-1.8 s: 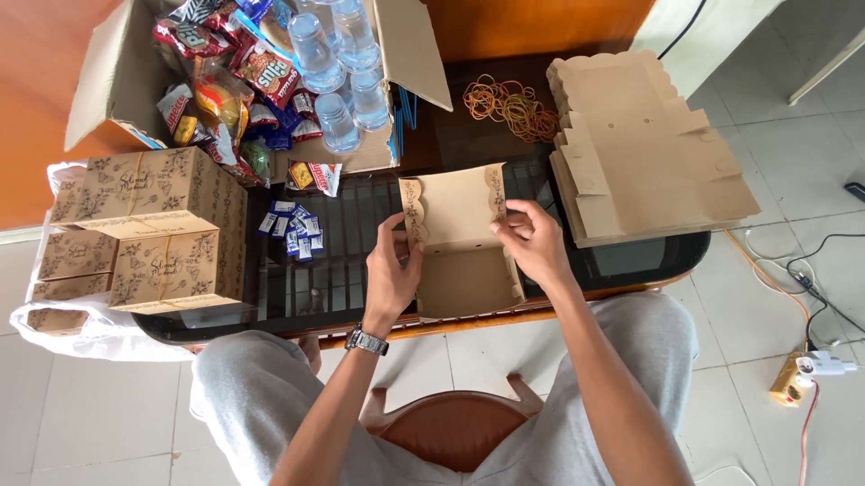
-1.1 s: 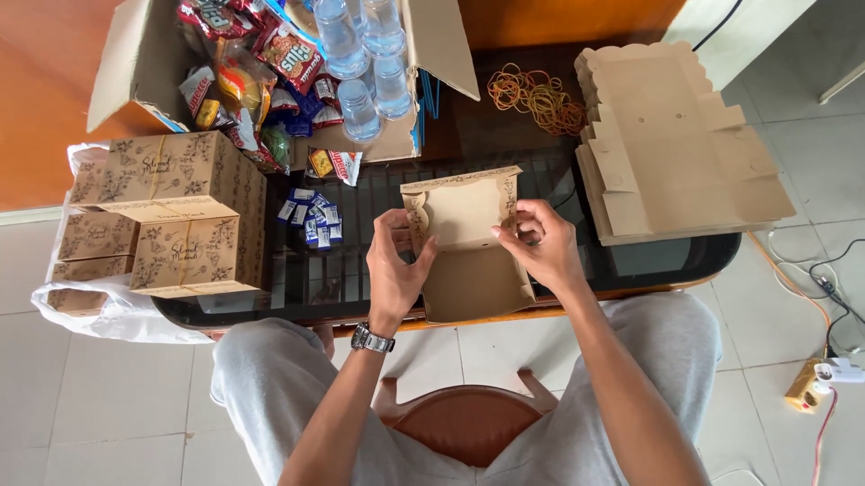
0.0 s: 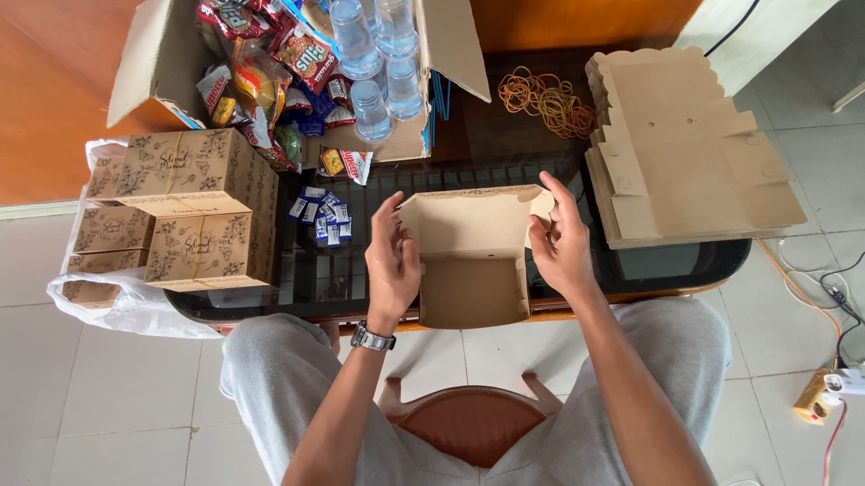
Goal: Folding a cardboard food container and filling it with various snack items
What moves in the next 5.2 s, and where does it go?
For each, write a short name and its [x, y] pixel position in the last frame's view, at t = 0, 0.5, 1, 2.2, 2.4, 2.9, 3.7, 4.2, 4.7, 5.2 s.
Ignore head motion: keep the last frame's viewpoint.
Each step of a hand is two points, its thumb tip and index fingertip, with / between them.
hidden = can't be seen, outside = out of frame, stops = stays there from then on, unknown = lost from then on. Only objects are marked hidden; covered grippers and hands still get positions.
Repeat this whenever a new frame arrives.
brown cardboard food container: [472, 257] [479, 262] [479, 258] [485, 268] [499, 287] [503, 252] stops
left hand: [402, 243]/[395, 200] [401, 233]/[408, 207] [414, 228]/[411, 204] [430, 235]/[428, 222] [450, 246]/[445, 231] [437, 216]/[440, 206] [434, 207]/[439, 205] [438, 209]/[443, 212] [440, 212]/[447, 219] [438, 214]/[443, 212]
right hand: [541, 223]/[547, 181] [542, 224]/[548, 179] [531, 218]/[542, 185] [519, 231]/[521, 222] [472, 247]/[478, 234] [454, 203]/[456, 198] [450, 213]/[451, 204] [446, 214]/[447, 204] [451, 219]/[452, 209] [445, 221]/[446, 208]

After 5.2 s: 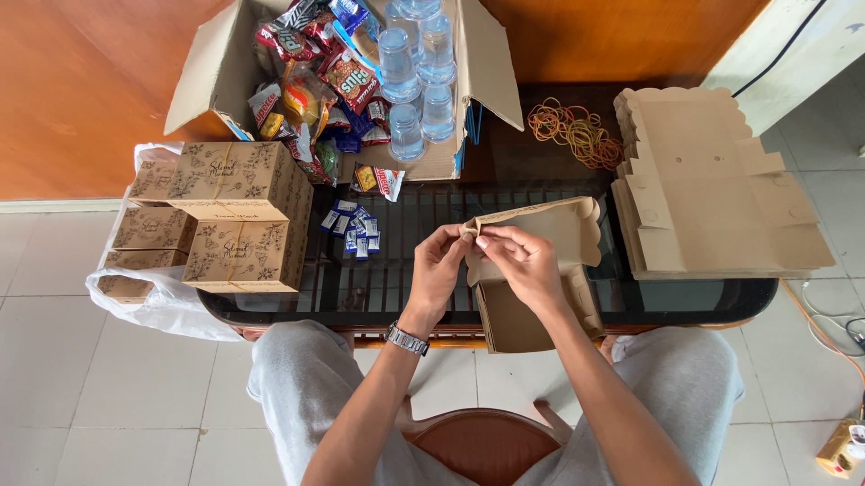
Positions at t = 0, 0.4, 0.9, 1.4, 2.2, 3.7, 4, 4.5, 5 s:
brown cardboard food container: [535, 273] [536, 273] [539, 273] [542, 270] [544, 269] [478, 279] [477, 283] [468, 284] [452, 284]
left hand: [470, 234]/[475, 233] [474, 237]/[476, 235] [471, 237]/[478, 234] [477, 238]/[480, 227] [490, 244]/[483, 225] [420, 225]/[420, 223] [443, 226]/[437, 232] [532, 254]/[525, 242] [504, 244]/[503, 232]
right hand: [477, 242]/[478, 229] [478, 241]/[479, 230] [487, 238]/[485, 232] [486, 237]/[485, 231] [492, 235]/[488, 229] [531, 235]/[542, 218] [532, 235]/[540, 217] [524, 250]/[522, 210] [511, 261]/[505, 208]

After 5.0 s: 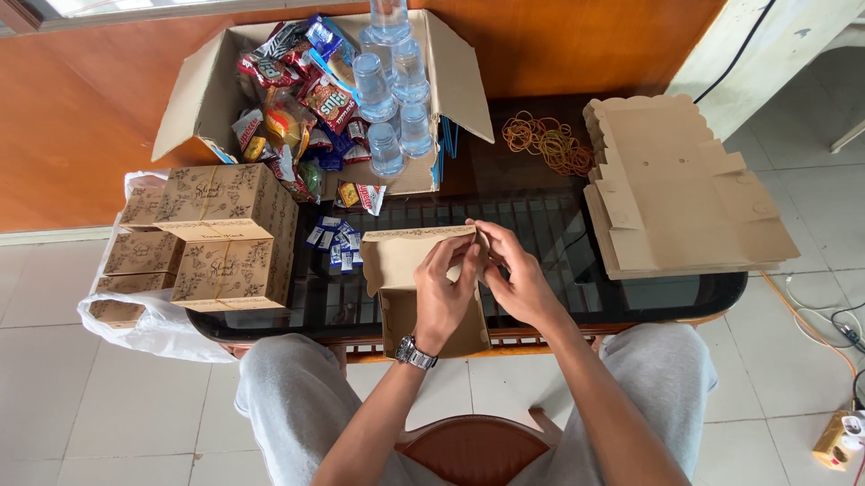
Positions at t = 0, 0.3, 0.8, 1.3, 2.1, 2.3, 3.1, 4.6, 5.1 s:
brown cardboard food container: [427, 289] [426, 290] [427, 291] [427, 291] [421, 288] [423, 286] [420, 287] [454, 274] [461, 269]
left hand: [474, 249]/[473, 237] [466, 248]/[466, 241] [473, 249]/[476, 242] [481, 250]/[478, 241] [477, 250]/[470, 238] [470, 247]/[472, 240] [464, 243]/[462, 240] [410, 274]/[385, 237] [413, 276]/[418, 237]
right hand: [484, 264]/[473, 214] [486, 247]/[483, 237] [486, 246]/[482, 243] [486, 246]/[481, 244] [482, 251]/[477, 241] [484, 250]/[479, 240] [476, 253]/[471, 243] [496, 244]/[509, 214] [501, 260]/[508, 217]

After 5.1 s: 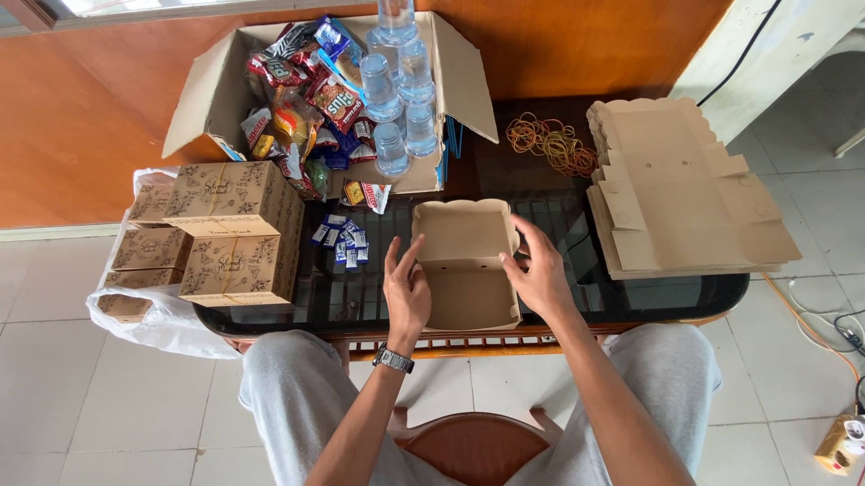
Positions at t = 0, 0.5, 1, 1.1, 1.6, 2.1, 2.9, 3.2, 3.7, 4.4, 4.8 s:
yellow pastry in clear and orange wrapper: [295, 121] [295, 121] [295, 121] [295, 121] [295, 121] [307, 106] [467, 244] [492, 260] [487, 262] [494, 253] [470, 264]
left hand: [417, 271]/[423, 233] [434, 268]/[437, 249] [440, 256]/[445, 244] [434, 243]/[438, 235] [342, 151]/[332, 120] [334, 132]/[316, 99] [443, 250]/[429, 212] [464, 281]/[451, 214] [453, 251]/[479, 250] [473, 266]/[442, 215] [428, 246]/[475, 259]
right hand: [504, 257]/[512, 214] [505, 257]/[501, 249] [515, 249]/[507, 242] [513, 250]/[509, 241] [519, 227]/[530, 218] [523, 227]/[531, 219] [501, 245]/[497, 228] [486, 259]/[516, 210] [485, 268]/[520, 214] [484, 271]/[522, 215] [474, 279]/[467, 277]

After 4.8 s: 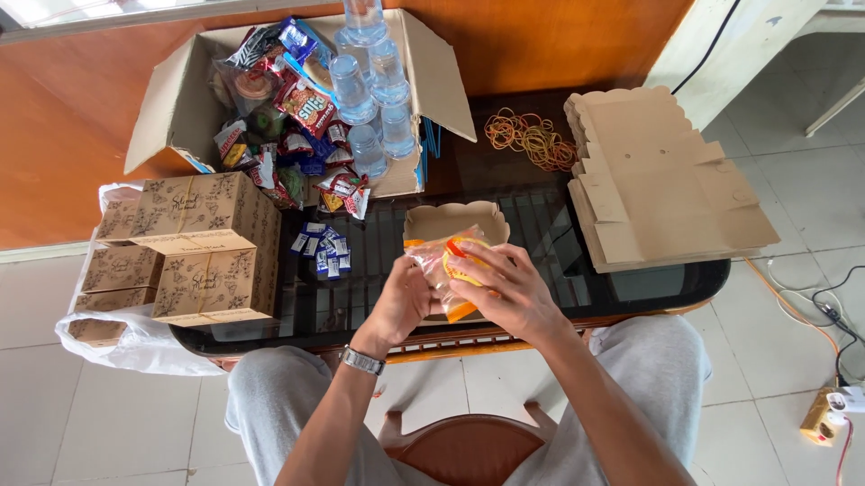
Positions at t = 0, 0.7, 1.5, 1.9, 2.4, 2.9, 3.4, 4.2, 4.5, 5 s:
brown cardboard food container: [457, 259] [457, 259] [457, 259] [464, 261] [472, 261] [471, 259] [477, 261] [482, 262] stops
yellow pastry in clear and orange wrapper: [453, 270] [444, 243] [474, 259] [454, 283] [457, 291] [456, 290] [457, 292] [461, 292] [462, 291] [470, 289]
left hand: [410, 252]/[460, 262] [427, 257]/[417, 233] [423, 257]/[431, 236] [425, 289]/[411, 271] [436, 285]/[421, 263] [442, 286]/[426, 264] [444, 289]/[431, 264] [443, 290]/[433, 267] [440, 289]/[431, 266] [449, 291]/[437, 263]
right hand: [458, 284]/[450, 283] [501, 280]/[519, 209] [472, 264]/[506, 217] [457, 285]/[477, 251] [462, 290]/[480, 280] [469, 288]/[477, 260] [446, 301]/[458, 271] [461, 303]/[452, 276] [459, 298]/[455, 275] [469, 302]/[466, 301]

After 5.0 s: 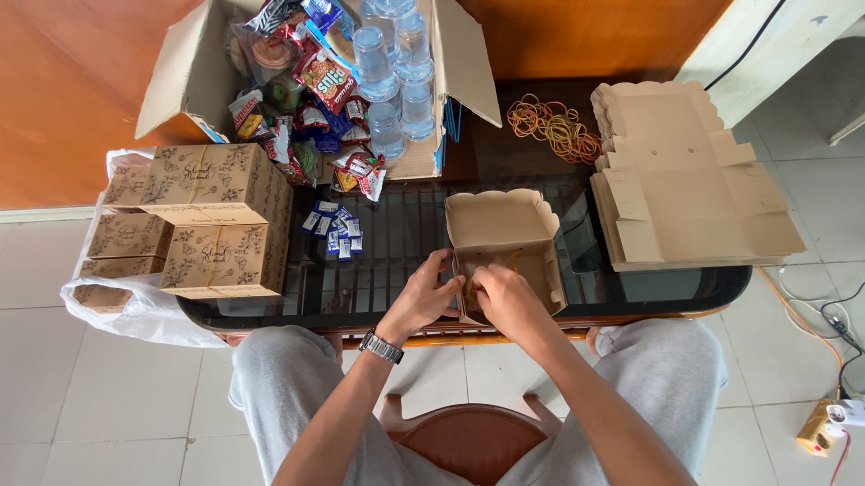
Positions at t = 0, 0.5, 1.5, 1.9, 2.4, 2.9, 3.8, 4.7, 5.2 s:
small white and brown cracker packet: [357, 181] [359, 180] [492, 240] [496, 250] [490, 278] [481, 279] [479, 276] stops
left hand: [465, 280]/[452, 251] [403, 226]/[388, 202] [459, 255]/[458, 224] [478, 268]/[489, 229] [464, 275]/[451, 252] [468, 279]/[453, 251] [471, 283]/[451, 252] [472, 275]/[449, 246] [380, 252]/[366, 229]
right hand: [480, 292]/[478, 291] [480, 293]/[480, 292] [480, 274]/[497, 232] [502, 258]/[492, 238] [510, 281]/[511, 267] [491, 291]/[496, 281] [491, 289]/[495, 277] [486, 288]/[487, 283] [484, 281]/[488, 280]

